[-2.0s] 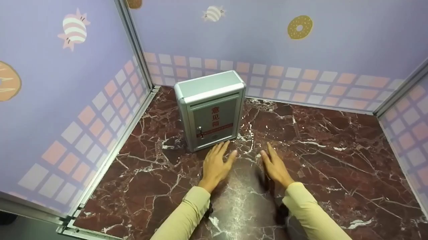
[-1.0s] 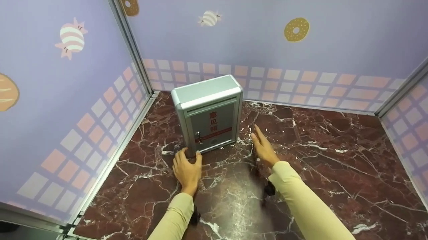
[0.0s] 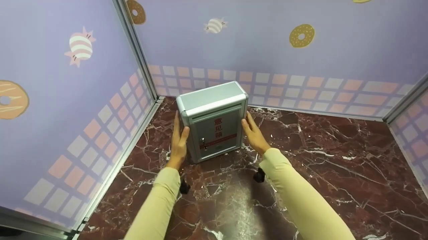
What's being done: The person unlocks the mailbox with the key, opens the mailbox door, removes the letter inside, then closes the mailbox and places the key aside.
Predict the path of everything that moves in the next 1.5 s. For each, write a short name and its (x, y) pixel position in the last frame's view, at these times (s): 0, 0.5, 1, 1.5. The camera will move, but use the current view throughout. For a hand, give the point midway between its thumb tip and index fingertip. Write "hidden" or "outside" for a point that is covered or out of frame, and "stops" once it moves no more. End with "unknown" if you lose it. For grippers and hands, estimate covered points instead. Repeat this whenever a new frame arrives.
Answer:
silver metal mailbox with red lettering: (215, 123) (216, 122) (218, 121) (227, 123)
left hand: (179, 116) (181, 107) (182, 106) (193, 107)
right hand: (244, 112) (241, 115) (243, 117) (253, 121)

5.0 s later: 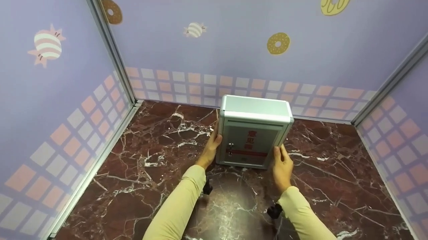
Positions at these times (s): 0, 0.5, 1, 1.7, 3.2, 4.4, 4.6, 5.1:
right hand: (277, 142) (277, 142) (262, 149) (225, 145) (226, 147) (227, 147) (227, 149) (228, 153)

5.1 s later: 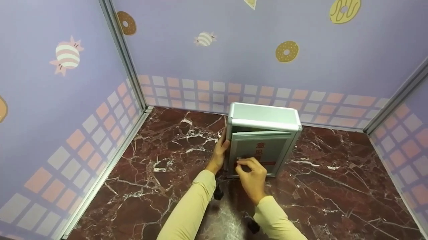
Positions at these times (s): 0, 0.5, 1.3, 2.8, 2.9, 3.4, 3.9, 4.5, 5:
small metal key: (238, 161) (239, 164) (243, 171) (246, 174) (246, 174) (248, 176) (249, 177) stops
right hand: (236, 160) (237, 163) (241, 171) (245, 175) (245, 175) (247, 177) (248, 178) (249, 179) (250, 181)

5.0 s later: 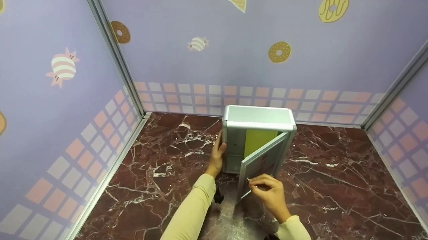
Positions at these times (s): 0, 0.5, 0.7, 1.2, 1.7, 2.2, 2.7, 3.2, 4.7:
small metal key: (248, 181) (251, 182) (251, 183) (253, 184) (254, 185) (258, 187) (260, 189) (263, 191) (282, 197)
right hand: (248, 182) (250, 184) (251, 184) (252, 185) (254, 186) (257, 188) (260, 189) (263, 190) (280, 196)

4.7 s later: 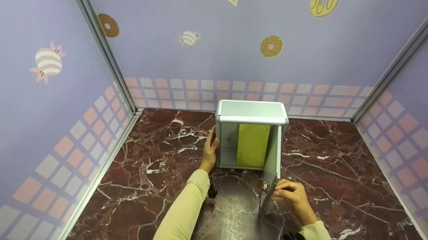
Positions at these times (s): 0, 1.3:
right hand: (273, 189) (284, 186)

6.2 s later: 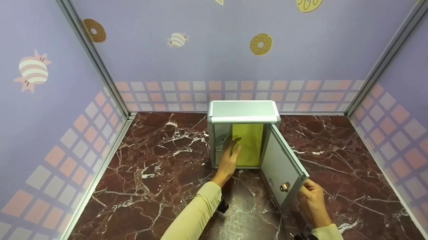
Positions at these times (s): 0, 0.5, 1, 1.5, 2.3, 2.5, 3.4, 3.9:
yellow envelope: (247, 143) (249, 144) (249, 144) (249, 144) (242, 151) (240, 152) (223, 176) (195, 184)
left hand: (238, 139) (239, 139) (239, 141) (239, 144) (232, 147) (231, 150) (212, 167) (184, 173)

